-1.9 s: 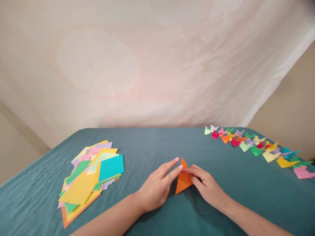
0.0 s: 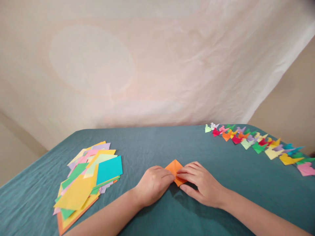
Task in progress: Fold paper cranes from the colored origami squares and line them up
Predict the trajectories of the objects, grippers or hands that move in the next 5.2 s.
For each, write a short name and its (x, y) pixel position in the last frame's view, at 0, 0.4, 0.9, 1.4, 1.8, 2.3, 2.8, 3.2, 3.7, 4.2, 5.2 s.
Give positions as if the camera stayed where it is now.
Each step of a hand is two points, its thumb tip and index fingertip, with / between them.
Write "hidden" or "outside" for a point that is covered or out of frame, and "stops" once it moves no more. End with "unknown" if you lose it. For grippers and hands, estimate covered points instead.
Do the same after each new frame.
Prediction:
left hand: (173, 182)/(177, 181) (171, 175)/(174, 170) (172, 177)/(175, 166) unknown
right hand: (183, 188)/(176, 180) (183, 175)/(184, 183) (182, 168)/(184, 176) (182, 167)/(182, 171) (184, 173)/(177, 170) (183, 173)/(175, 169) (183, 174)/(175, 170) stops

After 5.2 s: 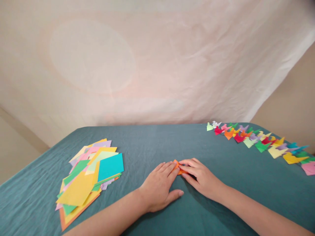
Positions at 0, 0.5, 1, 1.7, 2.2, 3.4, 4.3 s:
left hand: (184, 194)/(182, 169) (177, 182)/(181, 169) (177, 182)/(181, 169) (179, 184)/(181, 169) (179, 185)/(181, 168) (181, 187)/(176, 176) (166, 194)/(165, 183)
right hand: (184, 174)/(176, 169) (186, 177)/(175, 172) (186, 182)/(177, 175) (195, 179)/(193, 177) (192, 173)/(187, 171) (185, 179)/(183, 177) (194, 178)/(195, 184)

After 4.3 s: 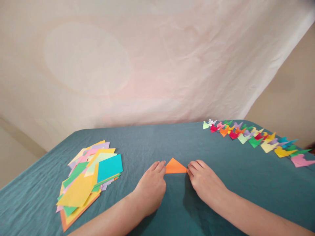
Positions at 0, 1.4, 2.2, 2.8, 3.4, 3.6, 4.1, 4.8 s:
left hand: (164, 191)/(163, 181) (173, 177)/(175, 160) (169, 176)/(178, 170) (168, 175)/(174, 173) (171, 169)/(171, 174) (169, 167)/(170, 161) (187, 203)/(184, 173) (187, 201)/(183, 172)
right hand: (191, 175)/(192, 180) (184, 173)/(178, 167) (190, 169)/(182, 168) (187, 172)/(181, 175) (185, 165)/(184, 173) (184, 162)/(185, 169) (183, 162)/(184, 169) (184, 163)/(180, 164)

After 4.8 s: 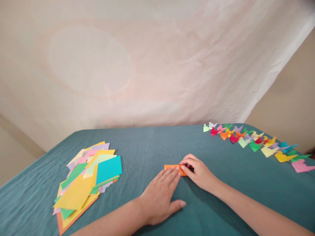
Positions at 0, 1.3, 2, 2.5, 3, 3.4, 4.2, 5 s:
right hand: (184, 167)/(181, 167) (186, 164)/(184, 168) (187, 163)/(185, 167) (186, 169)/(179, 168) (184, 174)/(177, 174) (184, 174)/(177, 174) (182, 175)/(179, 173) (182, 174)/(179, 172)

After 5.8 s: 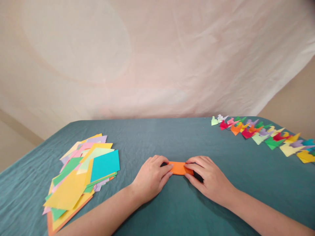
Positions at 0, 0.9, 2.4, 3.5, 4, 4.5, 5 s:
left hand: (171, 172)/(176, 169) (175, 178)/(177, 171) (184, 197)/(182, 173) (185, 202)/(184, 175) (177, 194)/(174, 176) (173, 191)/(170, 177) (174, 187)/(168, 183)
right hand: (189, 173)/(184, 168) (189, 173)/(184, 168) (188, 182)/(182, 176) (191, 181)/(184, 177) (190, 181)/(185, 178) (194, 179)/(191, 179) (195, 178)/(192, 181)

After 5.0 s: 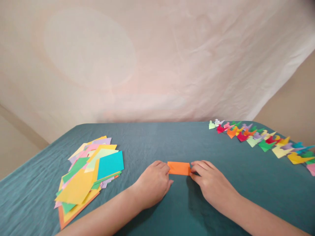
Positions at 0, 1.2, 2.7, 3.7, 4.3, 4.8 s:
orange origami paper: (179, 168) (180, 172) (187, 176) (187, 177) (188, 180) (188, 177)
left hand: (174, 184)/(169, 180) (171, 174)/(177, 162) (187, 183)/(187, 167) (179, 176)/(187, 168) stops
right hand: (193, 176)/(190, 179) (190, 174)/(184, 167) (191, 171)/(187, 168) (193, 170)/(190, 177) (192, 173)/(187, 172) (190, 171)/(187, 169)

